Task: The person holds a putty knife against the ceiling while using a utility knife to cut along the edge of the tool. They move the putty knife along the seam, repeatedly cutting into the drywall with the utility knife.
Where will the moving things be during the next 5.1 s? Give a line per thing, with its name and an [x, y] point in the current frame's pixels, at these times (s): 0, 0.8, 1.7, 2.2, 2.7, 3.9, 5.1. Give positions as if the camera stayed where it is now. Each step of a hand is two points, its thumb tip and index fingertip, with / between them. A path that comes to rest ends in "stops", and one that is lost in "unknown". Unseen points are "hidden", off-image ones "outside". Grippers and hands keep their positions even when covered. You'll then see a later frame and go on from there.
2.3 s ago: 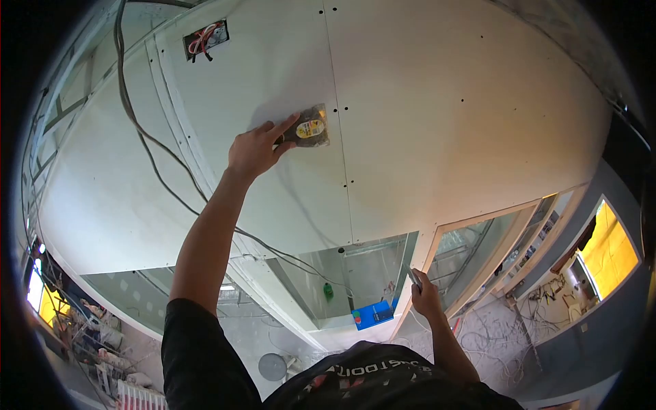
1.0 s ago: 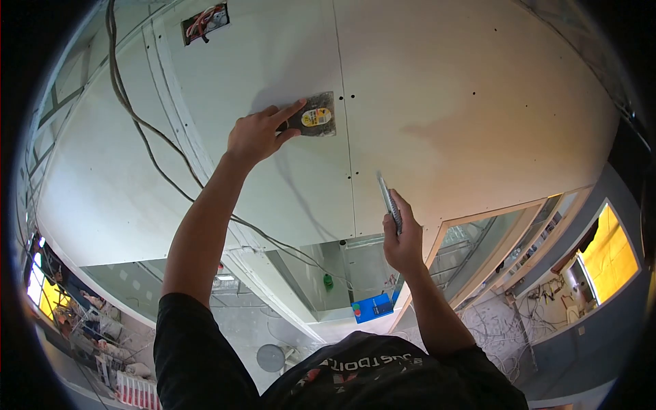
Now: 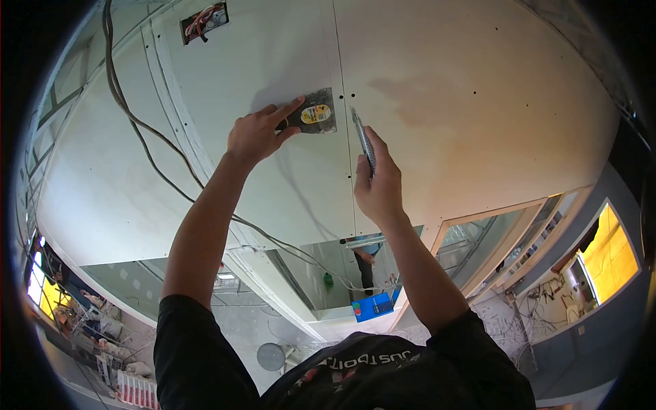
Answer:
putty knife with black handle and yellow label: [311, 115] [310, 115] [309, 116] [309, 116] [310, 116] [310, 118] [311, 174]
silver utility knife: [365, 142] [347, 120] [341, 123] [342, 136] [345, 156] [343, 118] [414, 280]
left hand: [297, 131]/[301, 98] [297, 130]/[301, 98] [297, 131]/[302, 98] [297, 131]/[301, 99] [297, 130]/[301, 99] [297, 132]/[302, 101] [302, 186]/[293, 186]
right hand: [362, 158]/[370, 128] [346, 137]/[351, 106] [342, 142]/[345, 114] [345, 158]/[346, 130] [347, 177]/[349, 146] [345, 141]/[348, 111] [416, 284]/[416, 283]

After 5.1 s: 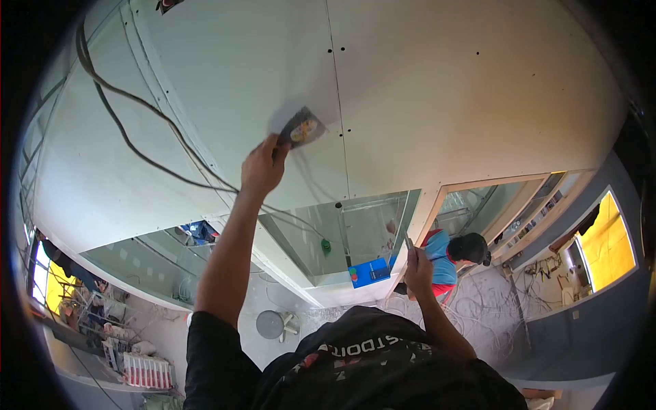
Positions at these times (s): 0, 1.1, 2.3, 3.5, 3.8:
putty knife with black handle and yellow label: [298, 132] [306, 116] stops
silver utility knife: [410, 246] [393, 242] [379, 196] [334, 117] [334, 115]
left hand: [288, 145]/[279, 145] [300, 117]/[282, 126] stops
right hand: [412, 251]/[412, 250] [395, 246]/[396, 246] [381, 209]/[384, 191] [335, 135]/[339, 109] [334, 135]/[338, 108]

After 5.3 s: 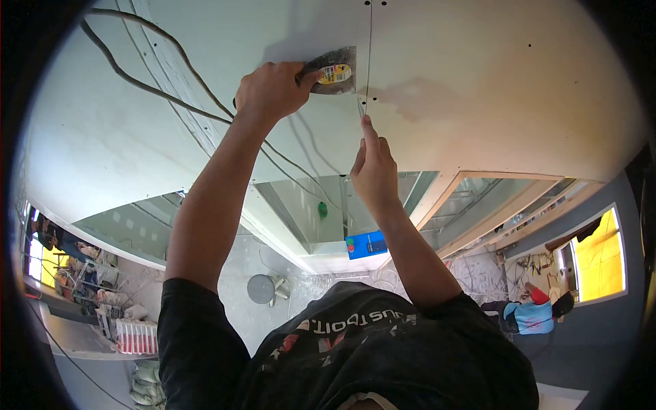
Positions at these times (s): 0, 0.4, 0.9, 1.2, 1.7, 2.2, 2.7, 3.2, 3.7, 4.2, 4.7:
putty knife with black handle and yellow label: [327, 75] [329, 75] [328, 75] [329, 74] [328, 74] [330, 89] [337, 149] [332, 122] [332, 118] stops
silver utility knife: [363, 120] [378, 105] [370, 77] [367, 81] [363, 116] [409, 154] [409, 212] [412, 220] [414, 217] [413, 218] [408, 214]
left hand: [319, 73]/[297, 83] [320, 75]/[298, 81] [321, 74]/[296, 83] [321, 73]/[296, 83] [318, 73]/[296, 85] [323, 92]/[301, 95] [332, 150]/[315, 154] [322, 123]/[302, 128] [324, 121]/[303, 124] stops
right hand: [363, 146]/[367, 118] [379, 129]/[384, 98] [370, 101]/[378, 71] [366, 103]/[372, 73] [364, 138]/[368, 110] [405, 176]/[418, 149] [409, 223]/[411, 213] [411, 228]/[413, 218] [413, 227]/[416, 217] [413, 226]/[416, 216] [409, 222]/[411, 213]

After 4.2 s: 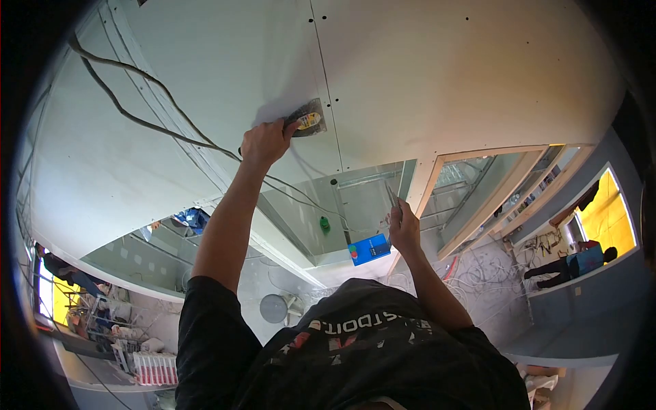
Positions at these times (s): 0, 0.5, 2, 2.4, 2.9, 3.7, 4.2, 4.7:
silver utility knife: [394, 201] [389, 198] [332, 120] [331, 121] [328, 120] [332, 142] [359, 159] [333, 120]
right hand: [395, 208]/[397, 199] [390, 205]/[392, 197] [337, 136]/[337, 113] [335, 136]/[334, 114] [330, 138]/[330, 115] [335, 161]/[335, 140] [360, 174]/[360, 153] [337, 134]/[337, 113]

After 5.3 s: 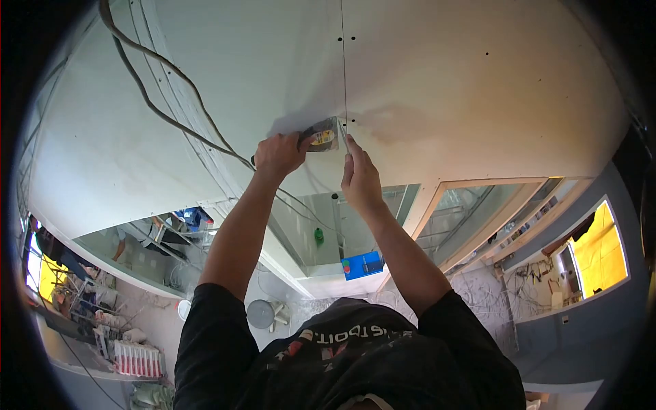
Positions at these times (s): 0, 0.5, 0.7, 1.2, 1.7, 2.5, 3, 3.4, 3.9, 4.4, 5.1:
putty knife with black handle and yellow label: [318, 138] [318, 137] [320, 142] [319, 195] [321, 170] stops
silver utility knife: [345, 140] [353, 192] [369, 206] [373, 223] [375, 218] [375, 212] [373, 214] [370, 210] [365, 199] [351, 175] [346, 173]
left hand: [312, 138]/[293, 146] [312, 138]/[295, 144] [312, 147]/[296, 153] [314, 195]/[307, 195] [315, 172]/[304, 174] stops
right hand: [348, 159]/[349, 137] [356, 209]/[358, 189] [368, 222]/[372, 204] [373, 233]/[378, 218] [375, 227]/[380, 214] [375, 220]/[379, 208] [373, 223]/[378, 211] [370, 220]/[374, 207] [365, 209]/[370, 192] [352, 187]/[354, 167] [345, 188]/[349, 167]

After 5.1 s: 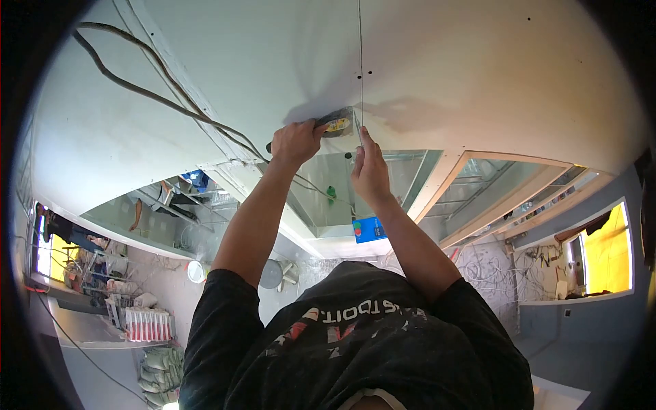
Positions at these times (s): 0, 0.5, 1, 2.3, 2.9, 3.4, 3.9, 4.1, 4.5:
putty knife with black handle and yellow label: [332, 125] [333, 125] [333, 124] [332, 126] [333, 125] [333, 125] [333, 150] [336, 183] [406, 235]
silver utility knife: [360, 132] [358, 134] [360, 150] [360, 133] [360, 129] [359, 149] [386, 193] [389, 199] [427, 201]
left hand: [324, 126]/[310, 132] [323, 125]/[310, 131] [324, 126]/[310, 133] [324, 127]/[309, 133] [326, 126]/[310, 133] [325, 125]/[310, 132] [327, 149]/[316, 151] [330, 176]/[324, 175] [382, 229]/[397, 221]
right hand: [358, 150]/[364, 126] [356, 153]/[361, 130] [359, 169]/[363, 149] [358, 152]/[364, 128] [360, 148]/[366, 124] [358, 165]/[363, 144] [384, 202]/[390, 185] [389, 208]/[395, 193] [419, 212]/[428, 204]

